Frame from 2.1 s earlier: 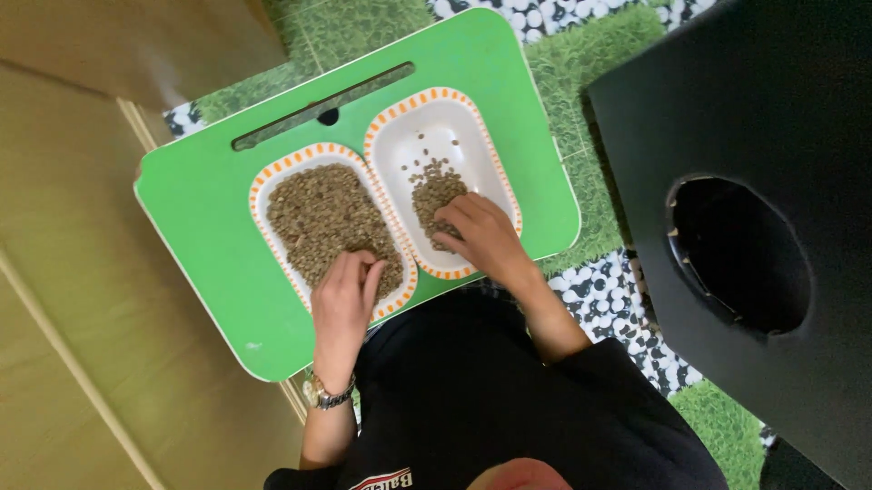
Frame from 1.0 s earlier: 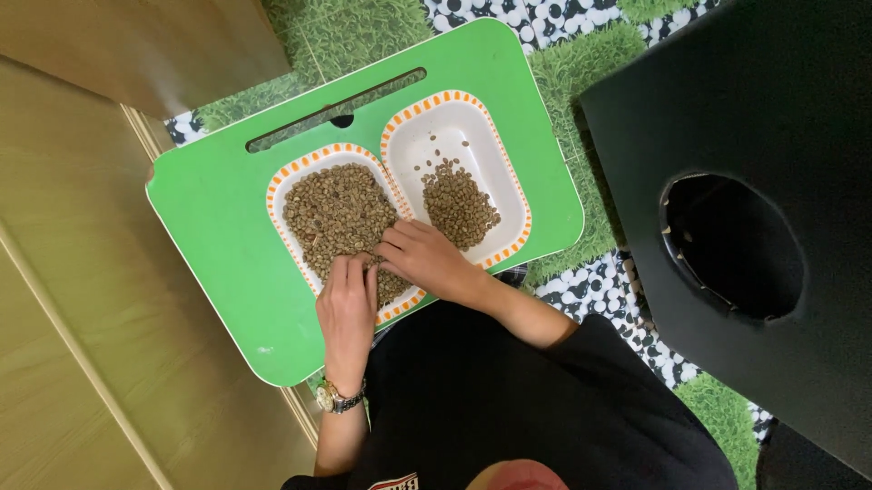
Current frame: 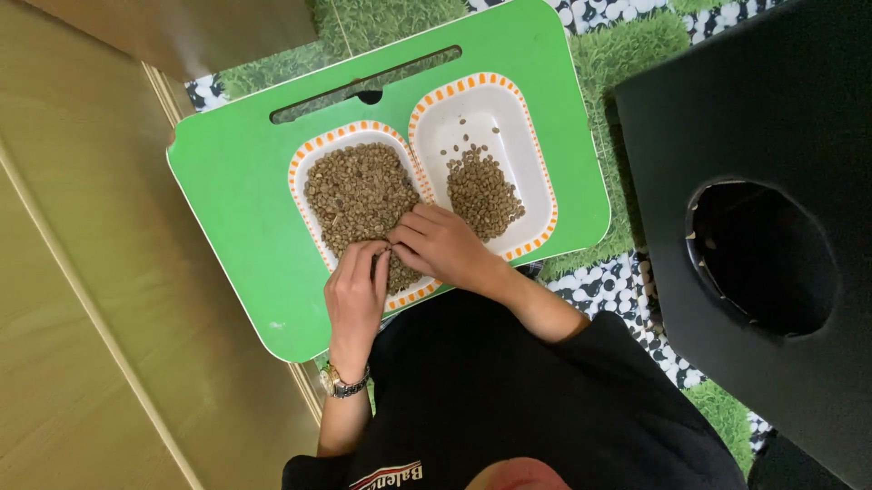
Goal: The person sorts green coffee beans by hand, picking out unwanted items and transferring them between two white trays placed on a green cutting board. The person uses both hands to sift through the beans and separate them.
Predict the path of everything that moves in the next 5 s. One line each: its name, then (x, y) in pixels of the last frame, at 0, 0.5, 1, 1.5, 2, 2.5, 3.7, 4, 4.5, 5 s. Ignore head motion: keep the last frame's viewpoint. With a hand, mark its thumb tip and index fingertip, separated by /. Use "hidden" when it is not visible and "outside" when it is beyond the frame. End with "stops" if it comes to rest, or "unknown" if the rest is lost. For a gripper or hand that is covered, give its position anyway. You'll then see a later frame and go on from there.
pinch of green coffee beans: (390, 241) (440, 211) (487, 204) (492, 203) hidden hidden hidden hidden hidden hidden
left hand: (387, 252)/(386, 247) (394, 238)/(397, 234) (441, 234)/(437, 234) (476, 229)/(470, 233) (402, 246)/(393, 246) (382, 261)/(373, 254) (363, 271)/(354, 261) (361, 267)/(355, 256) (367, 259)/(364, 254) (364, 260)/(361, 256)
right hand: (392, 240)/(400, 243) (442, 210)/(440, 210) (489, 199)/(489, 202) (495, 200)/(495, 200) (433, 236)/(436, 227) (397, 255)/(402, 237) (392, 254)/(389, 242) (386, 255)/(383, 243) (383, 253)/(382, 249) (377, 252)/(375, 247)

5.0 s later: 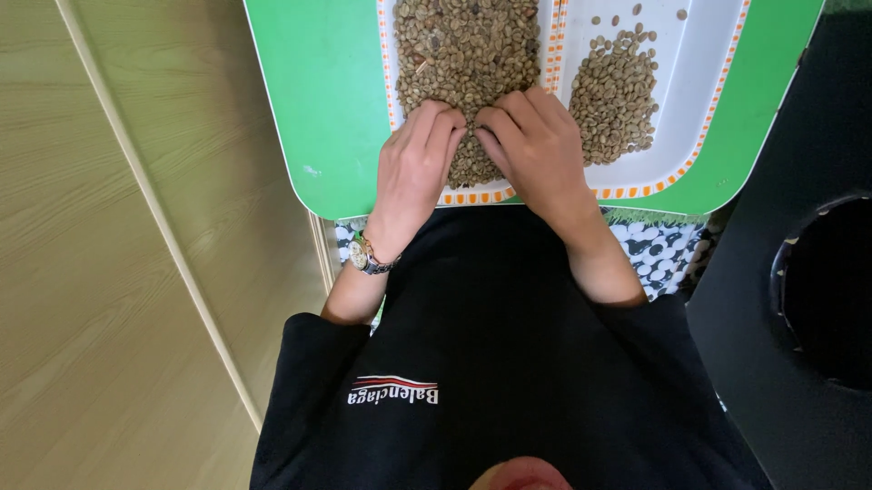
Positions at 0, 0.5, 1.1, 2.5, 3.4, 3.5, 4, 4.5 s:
left hand: (460, 128)/(460, 122) (495, 135)/(493, 136) (628, 156)/(600, 154) (450, 111)/(454, 89) (525, 133)/(493, 144) (559, 141)/(523, 145) (599, 169)/(568, 169) (473, 112)/(473, 90)
right hand: (479, 124)/(482, 117) (566, 121)/(569, 124) (642, 120)/(650, 130) (498, 106)/(499, 78) (601, 110)/(605, 116) (629, 110)/(633, 116) (616, 122)/(625, 126) (489, 116)/(492, 94)

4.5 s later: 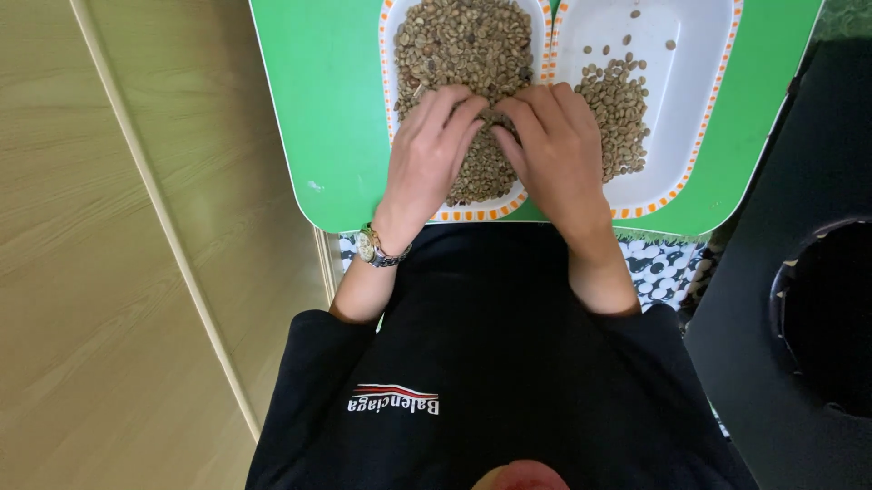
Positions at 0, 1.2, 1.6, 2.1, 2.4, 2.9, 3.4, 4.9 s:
left hand: (481, 120)/(483, 100) (487, 120)/(490, 99) (520, 96)/(512, 97) (519, 98)/(512, 101) (511, 101)/(507, 101) (596, 132)/(590, 128) (660, 154)/(636, 148) (504, 155)/(501, 142)
right hand: (497, 124)/(500, 103) (495, 120)/(500, 106) (516, 100)/(527, 94) (548, 119)/(565, 109) (553, 125)/(566, 122) (598, 130)/(602, 130) (655, 139)/(662, 147) (517, 150)/(531, 137)

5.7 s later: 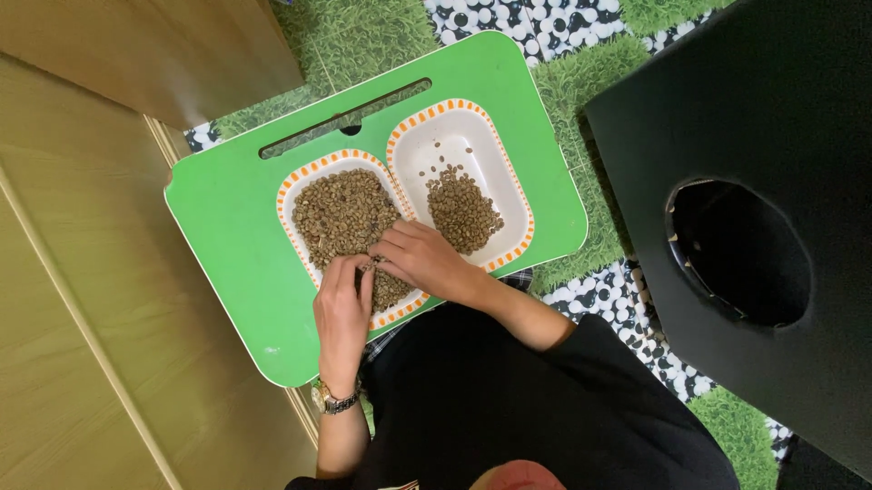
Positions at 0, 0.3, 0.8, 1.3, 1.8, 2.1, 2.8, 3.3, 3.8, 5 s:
left hand: (370, 273)/(370, 264) (369, 269)/(368, 267) (348, 279)/(343, 270) (347, 272)/(342, 269) (344, 270)/(341, 270) (342, 273)/(337, 274) (427, 285)/(428, 270) (370, 293)/(365, 293) (336, 292)/(325, 288) (431, 380)/(427, 378)
right hand: (375, 262)/(378, 254) (375, 265)/(371, 252) (361, 275)/(351, 262) (362, 266)/(355, 258) (357, 262)/(360, 261) (374, 266)/(375, 266) (466, 246)/(471, 243) (449, 252)/(451, 249) (444, 276)/(445, 272) (432, 374)/(430, 371)

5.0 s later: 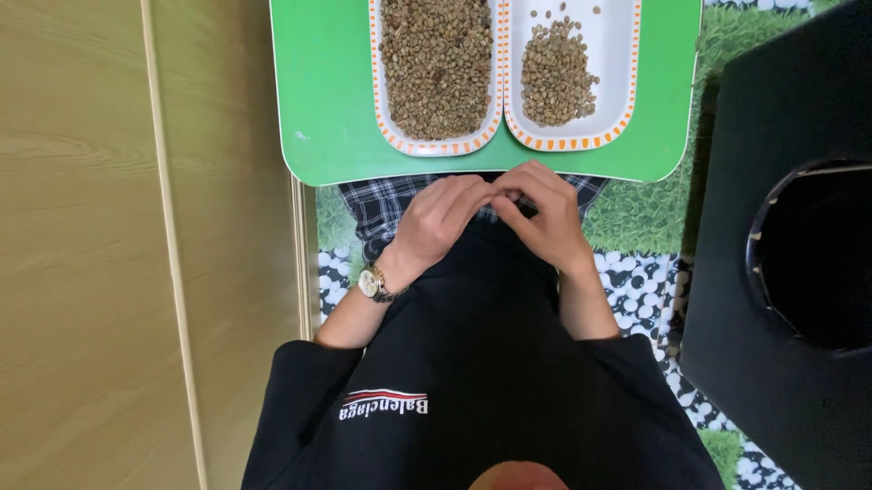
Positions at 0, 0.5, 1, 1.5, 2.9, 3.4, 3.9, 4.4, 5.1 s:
left hand: (493, 190)/(495, 177) (528, 117)/(526, 108) (504, 42)/(521, 22) outside (406, 19)/outside (401, 15)/outside (400, 16)/outside (389, 30)/(385, 7) (459, 12)/(466, 9)
right hand: (493, 191)/(490, 192) (539, 119)/(538, 117) (549, 44)/(554, 38) outside (427, 11)/outside (417, 18)/(418, 5) (416, 22)/(422, 5) (413, 24)/(417, 12) (530, 41)/(534, 40)

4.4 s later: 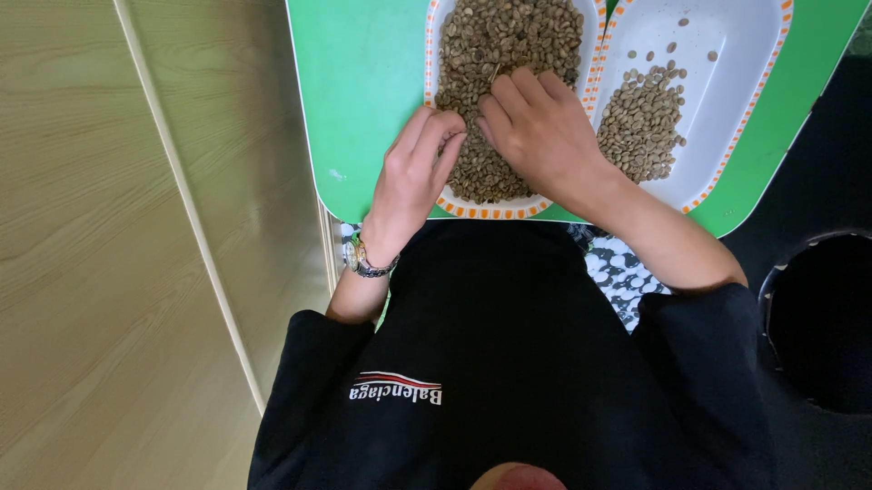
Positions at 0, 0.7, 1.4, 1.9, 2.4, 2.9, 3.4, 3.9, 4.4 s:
left hand: (460, 139)/(461, 125) (545, 151)/(553, 152) (616, 180)/(672, 179) (524, 174)/(536, 165) (476, 139)/(484, 112) (496, 141)/(507, 113) (499, 142)/(508, 122) (500, 141)/(509, 124) (507, 141)/(510, 127)
right hand: (485, 110)/(493, 102) (617, 160)/(621, 161) (673, 173)/(679, 183) (565, 163)/(583, 157) (506, 151)/(523, 117) (513, 142)/(512, 116) (514, 137)/(510, 126) (517, 135)/(512, 125) (522, 138)/(518, 131)

